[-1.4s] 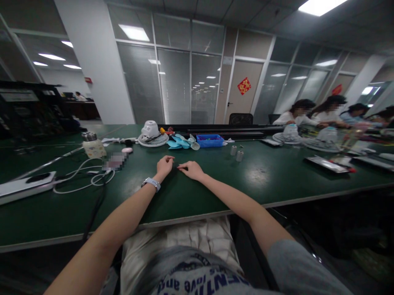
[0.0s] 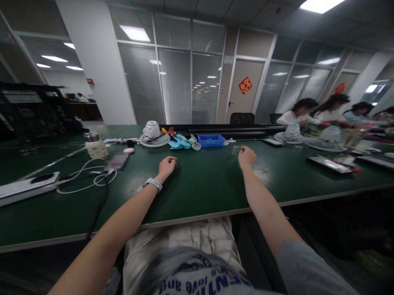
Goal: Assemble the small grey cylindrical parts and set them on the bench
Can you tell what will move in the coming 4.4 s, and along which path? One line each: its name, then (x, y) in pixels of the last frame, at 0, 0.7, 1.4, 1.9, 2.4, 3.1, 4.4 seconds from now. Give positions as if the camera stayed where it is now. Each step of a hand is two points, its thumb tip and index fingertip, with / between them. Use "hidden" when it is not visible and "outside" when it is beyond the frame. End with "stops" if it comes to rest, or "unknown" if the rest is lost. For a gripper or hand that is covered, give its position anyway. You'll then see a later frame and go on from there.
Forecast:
small grey metal cylinder: (240, 154) (241, 154) (196, 158) (188, 162) (189, 163) (194, 160) (239, 155)
tiny dark insert: (240, 149) hidden hidden hidden hidden hidden (180, 168)
left hand: (174, 160)/(176, 159) (175, 161)/(177, 160) (176, 160)/(178, 159) (188, 158)/(188, 158) (187, 154)/(186, 155) (184, 165)/(183, 166) (174, 162)/(177, 160)
right hand: (243, 150)/(241, 148) (237, 157)/(245, 153) (192, 164)/(193, 155) (186, 168)/(185, 159) (185, 168)/(186, 159) (190, 161)/(191, 156) (181, 171)/(177, 169)

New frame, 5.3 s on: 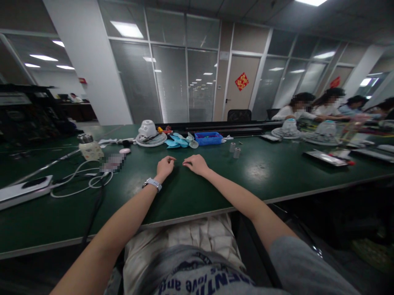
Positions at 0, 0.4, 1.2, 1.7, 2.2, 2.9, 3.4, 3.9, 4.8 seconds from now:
small grey metal cylinder: (237, 152) (237, 152) (237, 152) (237, 152) (237, 151) (232, 150) (188, 160) (189, 161) (193, 156)
tiny dark insert: (183, 165) (237, 144) (237, 147) (238, 147) hidden hidden hidden hidden hidden
left hand: (172, 161)/(175, 160) (173, 161)/(176, 160) (174, 161)/(176, 161) (174, 162)/(177, 161) (175, 162)/(177, 161) (175, 162)/(178, 162) (175, 163)/(178, 162) (184, 156)/(184, 153) (180, 162)/(178, 160)
right hand: (185, 163)/(182, 164) (237, 144)/(237, 144) (239, 146)/(238, 147) (239, 147)/(239, 147) (233, 153)/(239, 150) (227, 152)/(232, 148) (184, 165)/(186, 158) (185, 166)/(186, 158) (190, 160)/(193, 154)

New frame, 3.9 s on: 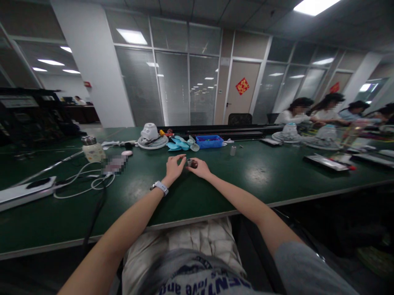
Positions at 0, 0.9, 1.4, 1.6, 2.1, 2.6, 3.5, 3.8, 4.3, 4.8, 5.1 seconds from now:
small grey metal cylinder: (190, 164) (194, 159) (242, 154) (242, 156) (243, 157) (243, 157) (243, 154) (243, 153) (217, 153) (185, 165) (185, 165)
tiny dark insert: hidden hidden hidden hidden (180, 167) (194, 155) (242, 147) hidden hidden hidden hidden
left hand: (185, 159)/(185, 156) (181, 165)/(179, 163) (182, 168)/(180, 164) (182, 164)/(179, 163) (172, 160)/(175, 159) (173, 160)/(176, 160) (174, 161)/(177, 160) (174, 161)/(177, 160) (177, 160)/(178, 160) (184, 160)/(183, 161) (184, 159)/(182, 161)
right hand: (185, 169)/(187, 161) (191, 162)/(194, 157) (241, 155)/(246, 153) (241, 156)/(248, 154) (184, 167)/(179, 164) (200, 158)/(194, 155) (245, 151)/(243, 148) (243, 152)/(246, 147) (214, 154)/(219, 146) (180, 170)/(181, 157) (180, 170)/(182, 156)

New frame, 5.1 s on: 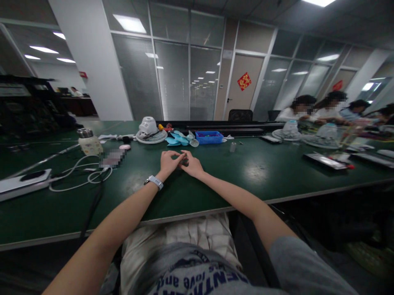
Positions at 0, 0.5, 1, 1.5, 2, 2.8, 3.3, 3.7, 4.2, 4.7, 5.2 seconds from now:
small grey metal cylinder: (184, 161) (183, 161) (236, 148) (237, 150) (238, 152) (238, 152) (238, 152) (238, 152) (239, 150) (182, 161) (181, 162)
tiny dark insert: hidden hidden hidden hidden (179, 166) (239, 143) (239, 146) (239, 146) hidden hidden hidden
left hand: (183, 155)/(181, 157) (178, 160)/(177, 160) (182, 163)/(179, 163) (175, 156)/(175, 157) (172, 156)/(174, 156) (173, 156)/(174, 157) (173, 156)/(175, 157) (174, 157)/(175, 157) (174, 157)/(175, 158) (174, 157)/(175, 158) (182, 155)/(180, 158)
right hand: (179, 166)/(181, 151) (179, 165)/(183, 148) (234, 148)/(242, 140) (220, 148)/(225, 138) (180, 169)/(175, 168) (240, 145)/(239, 141) (242, 147)/(240, 144) (240, 147)/(240, 145) (238, 151)/(243, 145) (180, 162)/(182, 150) (177, 166)/(179, 151)

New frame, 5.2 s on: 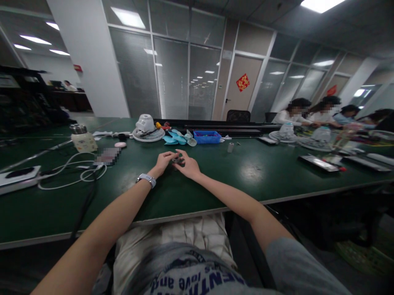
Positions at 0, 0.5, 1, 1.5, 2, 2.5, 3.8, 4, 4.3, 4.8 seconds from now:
small grey metal cylinder: (178, 161) (179, 162) (179, 161) (179, 161) (228, 147) (230, 151) (228, 151) (216, 152) (191, 159) (184, 160)
left hand: (179, 154)/(177, 157) (180, 155)/(178, 155) (177, 153)/(175, 153) (176, 162)/(176, 161) (177, 163)/(177, 161) (176, 163)/(177, 162) (176, 163)/(178, 162) (176, 163)/(178, 162) (177, 160)/(177, 158) (181, 153)/(178, 151)
right hand: (174, 165)/(176, 150) (176, 165)/(177, 151) (175, 165)/(177, 151) (177, 163)/(178, 150) (226, 148)/(231, 141) (226, 153)/(232, 148) (225, 151)/(229, 149) (215, 150)/(218, 147) (189, 157)/(189, 151) (181, 163)/(182, 154)

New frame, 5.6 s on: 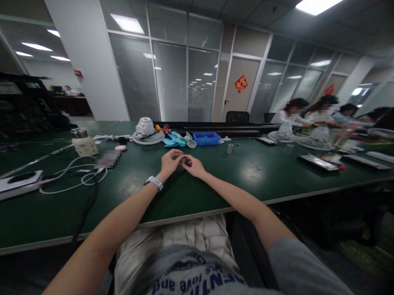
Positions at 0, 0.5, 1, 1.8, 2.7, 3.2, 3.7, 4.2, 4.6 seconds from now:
small grey metal cylinder: (185, 161) (185, 162) (185, 162) (184, 161) (222, 147) (228, 150) (234, 154) stops
tiny dark insert: hidden hidden hidden hidden (174, 165) (174, 165) (171, 168) (233, 143) (232, 146)
left hand: (184, 156)/(182, 154) (184, 156)/(182, 153) (184, 154)/(181, 152) (181, 151)/(176, 148) (163, 155)/(163, 155) stops
right hand: (181, 165)/(181, 157) (181, 165)/(181, 157) (181, 165)/(182, 156) (180, 165)/(181, 158) (220, 148)/(223, 145) (227, 150)/(234, 144) (173, 169)/(166, 169) (234, 144)/(232, 141) (235, 148)/(233, 145)

